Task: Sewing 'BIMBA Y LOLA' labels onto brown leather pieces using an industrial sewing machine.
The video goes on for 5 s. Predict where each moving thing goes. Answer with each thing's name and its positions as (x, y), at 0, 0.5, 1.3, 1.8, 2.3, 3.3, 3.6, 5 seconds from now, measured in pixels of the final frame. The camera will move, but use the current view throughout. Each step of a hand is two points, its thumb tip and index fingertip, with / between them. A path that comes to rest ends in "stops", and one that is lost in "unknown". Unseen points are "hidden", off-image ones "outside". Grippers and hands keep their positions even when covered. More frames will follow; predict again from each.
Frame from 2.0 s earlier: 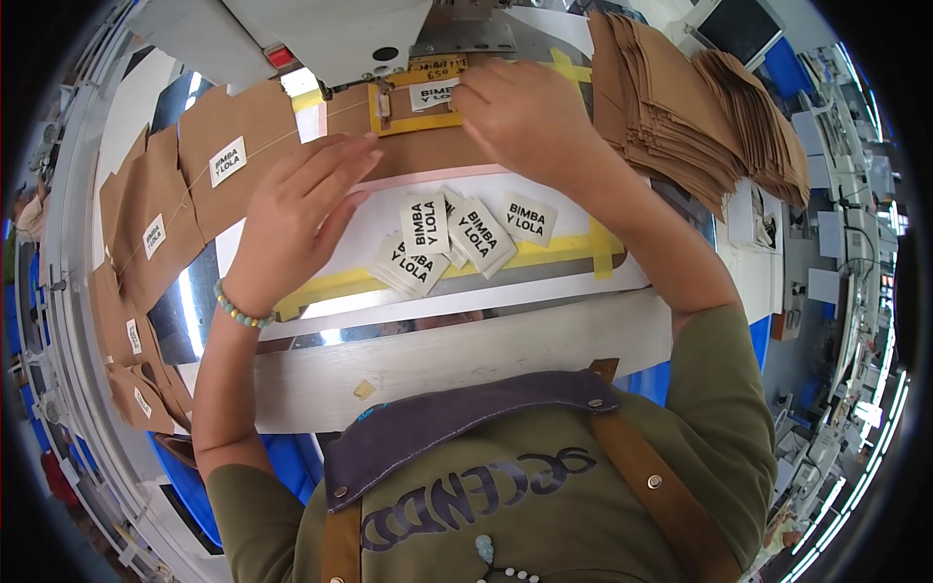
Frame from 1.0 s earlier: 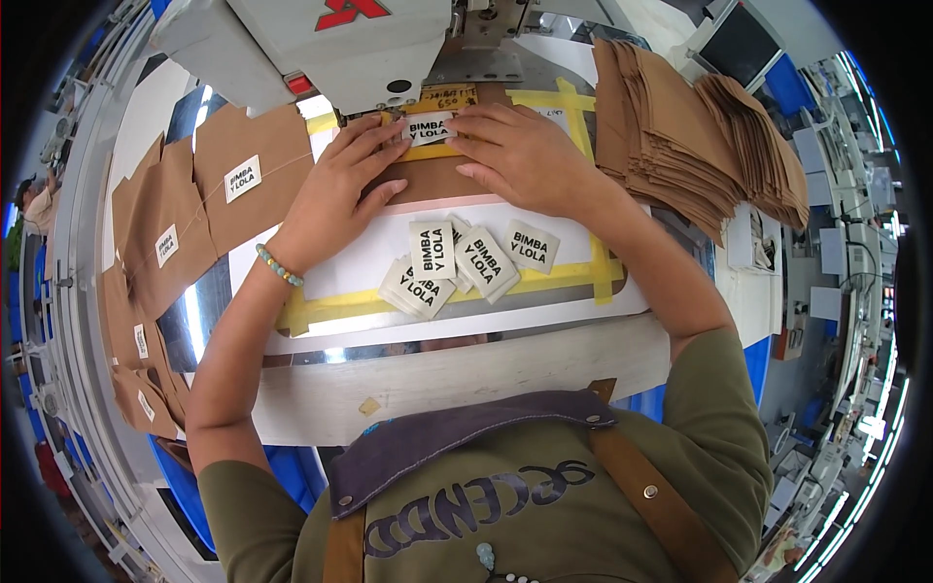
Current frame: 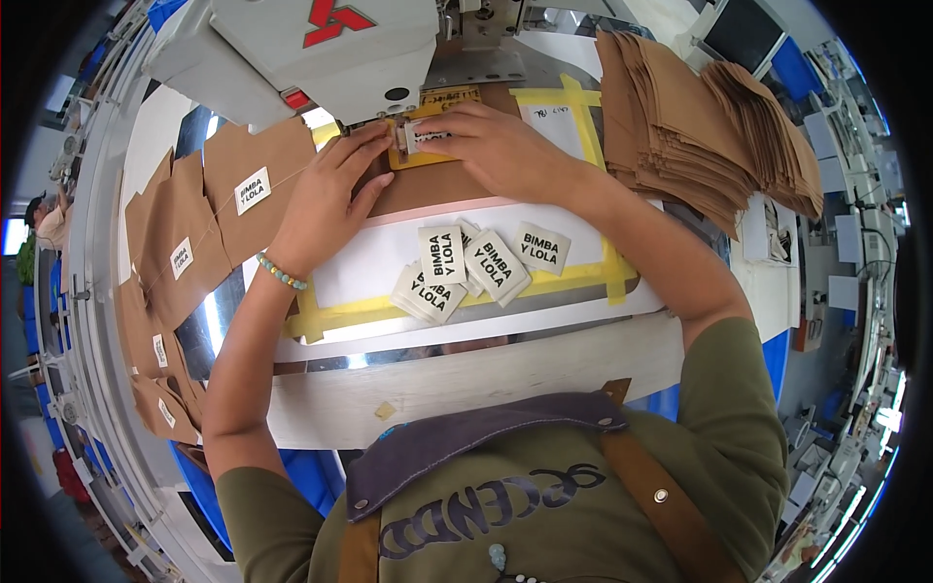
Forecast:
brown leather piece: (430, 182) (425, 185) (424, 170) (447, 164) (445, 176) (437, 170) (431, 152) (433, 177)
white BIMBA Y LOLA label: (427, 137) (426, 137) (428, 120) (433, 119) (402, 138) (398, 130) hidden (425, 143)
left hand: (383, 182)/(392, 141) (379, 185)/(385, 139) (344, 195)/(354, 156) (366, 191)/(374, 147) (390, 181)/(408, 142) (390, 173)/(400, 143) (376, 157)/(388, 125) (364, 201)/(362, 190)
right hand: (458, 157)/(425, 145) (462, 155)/(420, 150) (448, 141)/(419, 129) (553, 90)/(537, 77) (558, 89)/(540, 77) (547, 95)/(530, 84) (538, 96)/(525, 89) (519, 187)/(523, 178)

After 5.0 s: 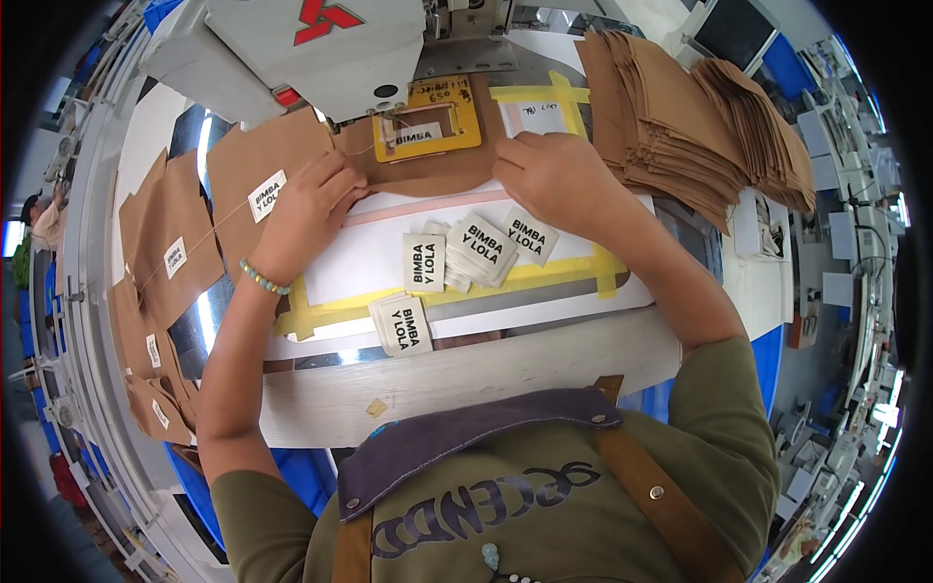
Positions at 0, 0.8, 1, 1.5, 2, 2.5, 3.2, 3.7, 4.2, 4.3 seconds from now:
brown leather piece: (423, 171) (237, 193) (237, 193) (237, 193) (274, 191) (264, 165) (262, 150) (256, 182) stops
white BIMBA Y LOLA label: (415, 137) (245, 213) (245, 213) (245, 213) (257, 180) (254, 187) (253, 182) stops
brown leather piece: hidden hidden hidden hidden hidden hidden (651, 82) (503, 111) (462, 155) (449, 158)
brown leather piece: hidden hidden hidden hidden hidden hidden hidden (621, 84) (595, 110) (593, 110)
brown leather piece with label: (265, 195) (265, 195) (265, 195) (265, 195) (163, 290) (179, 289) stops
left hand: (356, 196)/(354, 185) (332, 378)/(315, 342) (404, 538)/outside (238, 203)/(244, 177) (209, 217)/(185, 199) (300, 210)/(304, 167) (281, 190)/(282, 152) (433, 235)/(447, 182) (372, 240)/(381, 182) (362, 239)/(368, 182)
right hand: (509, 182)/(513, 173) (534, 204)/(526, 192) (522, 216)/(514, 204) (510, 212)/(500, 201) (509, 199)/(503, 188) (603, 126)/(601, 108) (692, 91)/(688, 84) (473, 200)/(463, 193) (598, 148)/(583, 112) (606, 153)/(588, 118)

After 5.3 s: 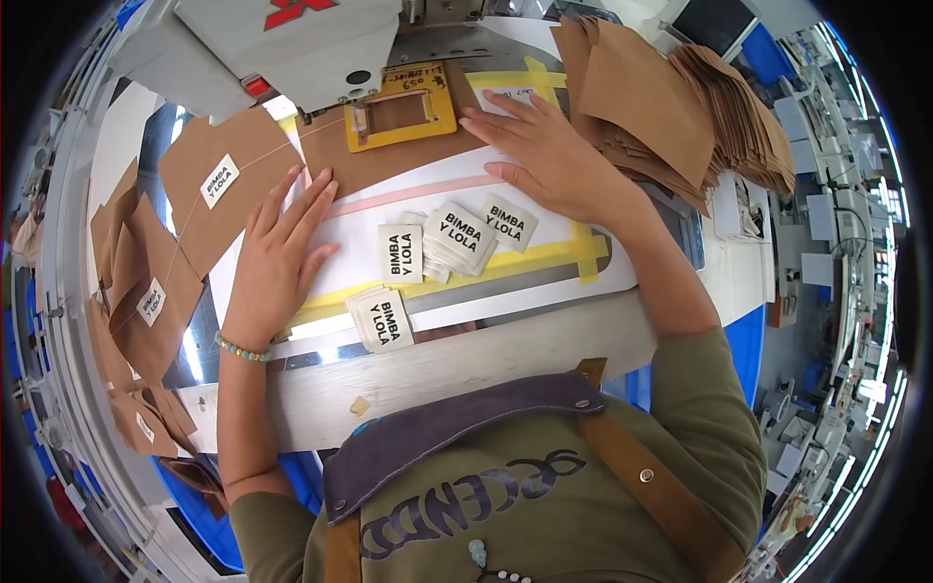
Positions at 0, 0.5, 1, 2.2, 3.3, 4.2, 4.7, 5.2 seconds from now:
brown leather piece: (397, 156) (401, 162) (402, 161) (402, 165) (401, 168) (390, 173) (382, 174) (379, 167)
white BIMBA Y LOLA label: (507, 223) (507, 223) (507, 223) (500, 211) (391, 123) (388, 126) (381, 125) (379, 118)
left hand: (331, 251)/(331, 186) (311, 247)/(321, 196) (320, 243)/(326, 191) (306, 240)/(321, 205) (357, 184)/(368, 131) (343, 172)/(350, 137) (333, 174)/(339, 136) (324, 166)/(336, 134)
right hand: (496, 167)/(476, 125) (501, 202)/(485, 143) (507, 203)/(480, 161) (517, 234)/(526, 225) (428, 133)/(417, 113) (423, 142)/(384, 135) (425, 139)/(378, 135) (420, 137)/(375, 132)

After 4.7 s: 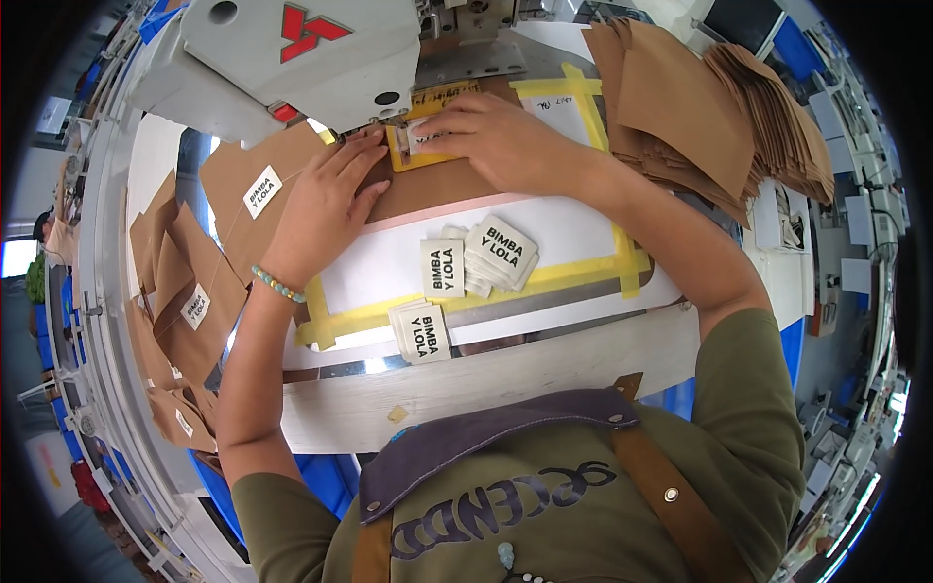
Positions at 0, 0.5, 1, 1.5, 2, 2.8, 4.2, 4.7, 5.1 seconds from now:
brown leather piece: (427, 187) (423, 179) (412, 161) (443, 153) (439, 178) (438, 179) (426, 172) (430, 181) (250, 193)
white BIMBA Y LOLA label: (424, 137) (422, 130) (417, 112) (428, 112) (400, 141) (401, 141) (415, 130) (414, 160) (251, 204)
left hand: (377, 186)/(382, 149) (368, 178)/(378, 146) (349, 172)/(365, 136) (360, 183)/(380, 140) (380, 178)/(403, 146) (385, 168)/(403, 150) (360, 203)/(352, 150) (343, 190)/(341, 183) (216, 254)/(212, 245)
right hand: (469, 150)/(422, 147) (463, 148)/(419, 144) (456, 132)/(415, 122) (533, 69)/(509, 55) (544, 71)/(526, 57) (542, 76)/(528, 67) (499, 181)/(495, 154) (526, 164)/(525, 157) (585, 162)/(587, 156)

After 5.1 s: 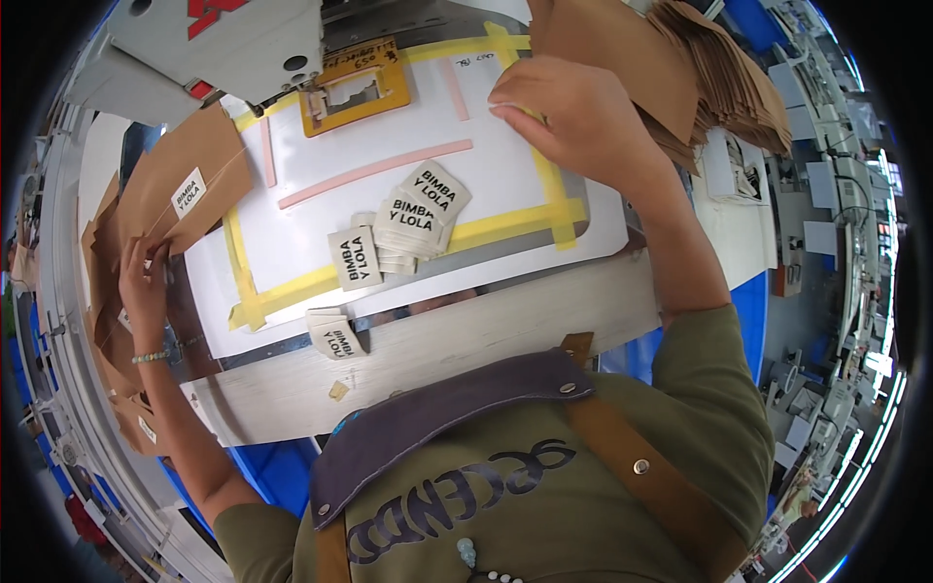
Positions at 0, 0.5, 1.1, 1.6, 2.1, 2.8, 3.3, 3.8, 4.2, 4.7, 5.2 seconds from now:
brown leather piece: (627, 51) (596, 32) (594, 28) (482, 54) (352, 140) stops
white BIMBA Y LOLA label: (436, 189) (436, 189) (436, 189) (436, 189) (436, 189) (436, 189) (436, 189) (436, 189) (436, 189) (419, 165) (364, 173)
small stack of white labels: (335, 335) (331, 335) (366, 244) stops
left hand: (158, 247)/(153, 238) (340, 331)/(323, 294) (342, 230)/(322, 198) (377, 263)/(382, 184) (336, 224)/(329, 163) (296, 239)/(296, 183) (296, 237)/(288, 176) (299, 237)/(297, 182) (291, 232)/(290, 182) (306, 230)/(306, 171) (348, 189)/(348, 172)
right hand: (506, 108)/(509, 104) (598, 65)/(599, 48) (606, 53)/(605, 41) (486, 125)/(473, 116) (420, 133)/(421, 108) (470, 158)/(452, 105) (471, 172)/(441, 126) (482, 174)/(452, 139) (472, 193)/(452, 152) (460, 182)/(446, 168) (397, 180)/(383, 157)

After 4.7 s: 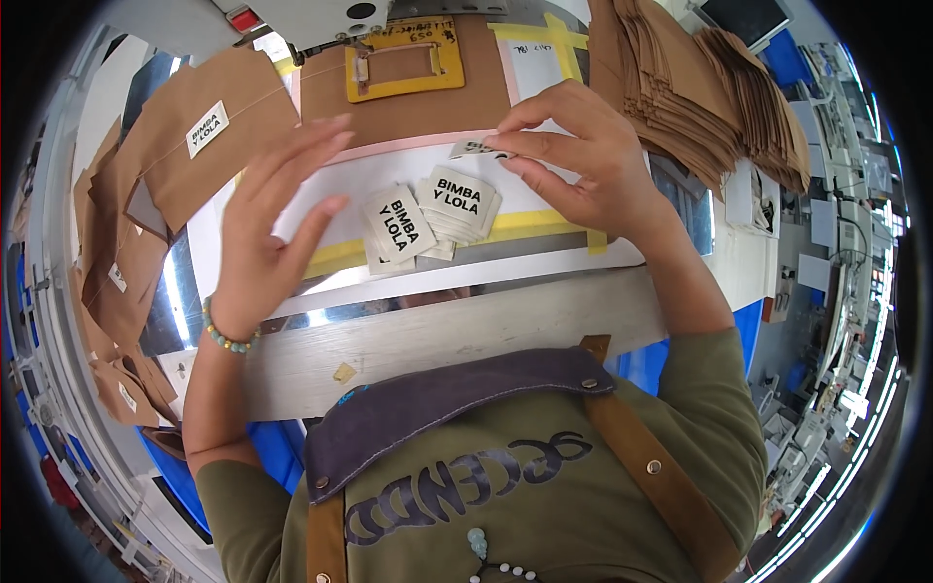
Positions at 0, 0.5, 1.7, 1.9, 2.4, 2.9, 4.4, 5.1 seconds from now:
brown leather piece: (405, 114) (405, 114) (407, 114) (403, 116) (392, 119) (383, 113) (397, 112) (397, 117)
white BIMBA Y LOLA label: (478, 147) (419, 146) (401, 68) (393, 70) (390, 69) (387, 66) (350, 73) (351, 76)
left hand: (333, 198)/(344, 133) (387, 159)/(391, 141) (374, 128)/(375, 83) (364, 128)/(367, 82) (343, 123)/(341, 78) (336, 123)/(338, 79) (333, 124)/(348, 78) (335, 127)/(355, 86)
right hand: (508, 171)/(497, 154) (446, 158)/(434, 131) (451, 85)/(420, 66) (433, 92)/(395, 78) (436, 87)/(386, 80) (430, 84)/(383, 79) (526, 37)/(510, 24) (527, 38)/(512, 28)

